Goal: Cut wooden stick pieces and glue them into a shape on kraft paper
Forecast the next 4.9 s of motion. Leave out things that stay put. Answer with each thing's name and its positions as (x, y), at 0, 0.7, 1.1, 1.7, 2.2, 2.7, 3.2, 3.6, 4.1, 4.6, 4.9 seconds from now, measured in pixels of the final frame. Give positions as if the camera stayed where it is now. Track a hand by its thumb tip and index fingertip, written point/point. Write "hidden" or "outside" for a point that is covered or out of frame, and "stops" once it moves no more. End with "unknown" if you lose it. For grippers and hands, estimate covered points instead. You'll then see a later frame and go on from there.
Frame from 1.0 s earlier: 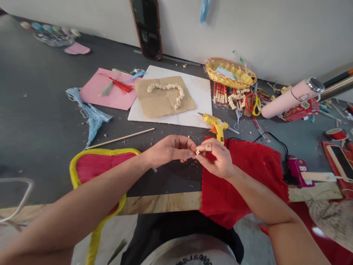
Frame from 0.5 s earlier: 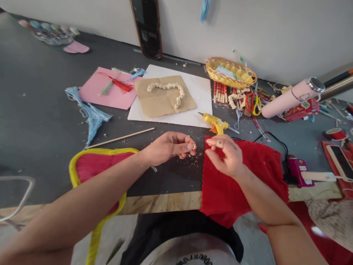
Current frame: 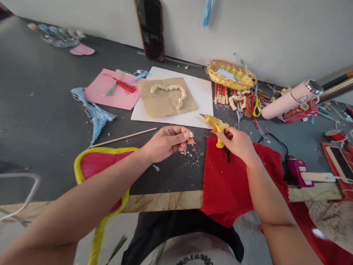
yellow hot glue gun: (217, 124) (228, 121) (220, 130) (218, 131) (218, 131) (218, 131) (218, 132) (224, 123) stops
small cluster of glued wooden bits: (191, 135) (189, 132) (184, 125) (183, 126) (184, 126) (183, 126) (183, 126) (183, 125) (183, 124) (183, 124) (185, 126)
left hand: (192, 135)/(190, 137) (189, 133)/(189, 135) (185, 127)/(184, 129) (185, 128)/(184, 131) (186, 129)/(184, 131) (185, 128)/(184, 130) (185, 127)/(184, 129) (184, 126)/(184, 129) (184, 125)/(183, 129) (184, 126)/(182, 129) (186, 127)/(185, 131)
right hand: (217, 134)/(224, 138) (232, 130)/(227, 126) (221, 140)/(214, 138) (217, 141)/(213, 141) (217, 142)/(213, 142) unknown

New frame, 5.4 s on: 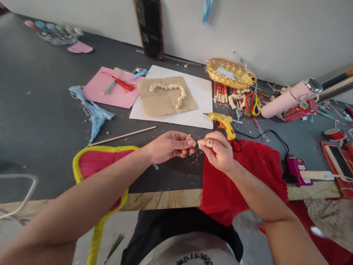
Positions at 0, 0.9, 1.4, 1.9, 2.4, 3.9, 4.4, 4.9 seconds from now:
yellow hot glue gun: (223, 121) (223, 121) (223, 121) (223, 121) (223, 121) (223, 121) (223, 121) (228, 114)
small cluster of glued wooden bits: (194, 144) (195, 145) (195, 146) (194, 146) (196, 148) (196, 148) (188, 131) (186, 128)
left hand: (195, 142)/(193, 147) (196, 144)/(195, 148) (197, 146)/(194, 150) (196, 146)/(192, 150) (198, 147)/(194, 152) (198, 148)/(195, 152) (189, 133)/(186, 136) (187, 130)/(185, 133)
right hand: (201, 146)/(197, 143) (200, 148)/(198, 147) (198, 149)/(198, 150) (205, 148)/(201, 143) (196, 150)/(196, 147) (196, 151)/(195, 148) (226, 124)/(232, 120) (231, 122)/(238, 121)

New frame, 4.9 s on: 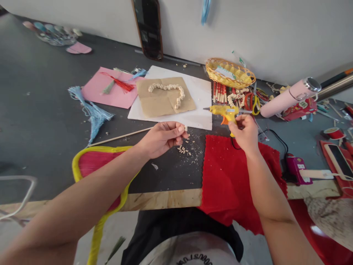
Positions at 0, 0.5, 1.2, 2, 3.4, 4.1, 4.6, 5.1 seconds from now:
yellow hot glue gun: (227, 113) (226, 121) (217, 130) (217, 130) (219, 125) stops
small cluster of glued wooden bits: (185, 128) (184, 126) (183, 126) (183, 126) (181, 122) (183, 123) (193, 140) (194, 142)
left hand: (186, 130)/(184, 133) (184, 128)/(182, 131) (184, 128)/(182, 132) (184, 127)/(181, 130) (182, 122)/(179, 127) (185, 125)/(181, 129) (195, 141)/(193, 144) (197, 144)/(195, 146)
right hand: (230, 122)/(237, 120) (224, 134)/(219, 131) (219, 140)/(215, 148) (218, 139)/(215, 148) (227, 123)/(228, 125) (190, 153)/(193, 155) (200, 145)/(200, 145) (198, 145)/(198, 146)

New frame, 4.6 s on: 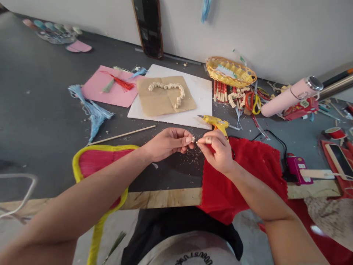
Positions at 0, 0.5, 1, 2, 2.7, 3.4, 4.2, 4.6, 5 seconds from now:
yellow hot glue gun: (218, 124) (218, 124) (218, 124) (218, 124) (218, 124) (218, 124) (218, 124) (244, 102) (230, 120)
small cluster of glued wooden bits: (193, 139) (194, 141) (194, 142) (195, 145) (196, 144) (195, 145) (188, 129) (188, 130) (185, 127)
left hand: (195, 140)/(193, 143) (197, 142)/(195, 145) (197, 143)/(194, 145) (197, 146)/(193, 149) (197, 145)/(194, 149) (196, 146)/(194, 148) (188, 131)/(186, 134) (188, 132)/(186, 134) (185, 129)/(184, 132)
right hand: (200, 144)/(199, 144) (198, 144)/(197, 144) (199, 145)/(199, 144) (195, 149)/(195, 143) (197, 150)/(196, 144) (200, 147)/(198, 142) (220, 133)/(222, 132) (237, 118)/(238, 115) (225, 132)/(221, 129)

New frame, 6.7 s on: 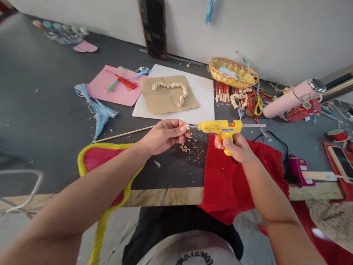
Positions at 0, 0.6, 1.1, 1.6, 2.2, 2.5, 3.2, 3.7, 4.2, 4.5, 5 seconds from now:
yellow hot glue gun: (222, 129) (222, 126) (216, 118) (213, 119) stops
small cluster of glued wooden bits: (188, 127) (187, 124) (185, 121) (185, 121) (191, 132) (195, 141) (196, 145) (196, 146) stops
tiny cut wooden stick piece: hidden hidden hidden hidden (199, 137) (198, 142) (198, 145) hidden hidden hidden hidden
left hand: (188, 130)/(186, 131) (187, 126)/(185, 129) (186, 124)/(183, 128) (186, 124)/(184, 128) (193, 135)/(190, 137) (197, 144)/(195, 145) (197, 146)/(195, 148) (198, 147)/(195, 149) (199, 150)/(197, 151) (199, 149)/(198, 152) (199, 147)/(198, 150)
right hand: (225, 140)/(220, 148) (224, 134)/(217, 140) (223, 123)/(219, 119) (195, 143)/(190, 137) (201, 139)/(199, 141) (201, 144)/(199, 144) (200, 146)/(200, 148) (199, 151)/(198, 143) (196, 151)/(196, 147) stops

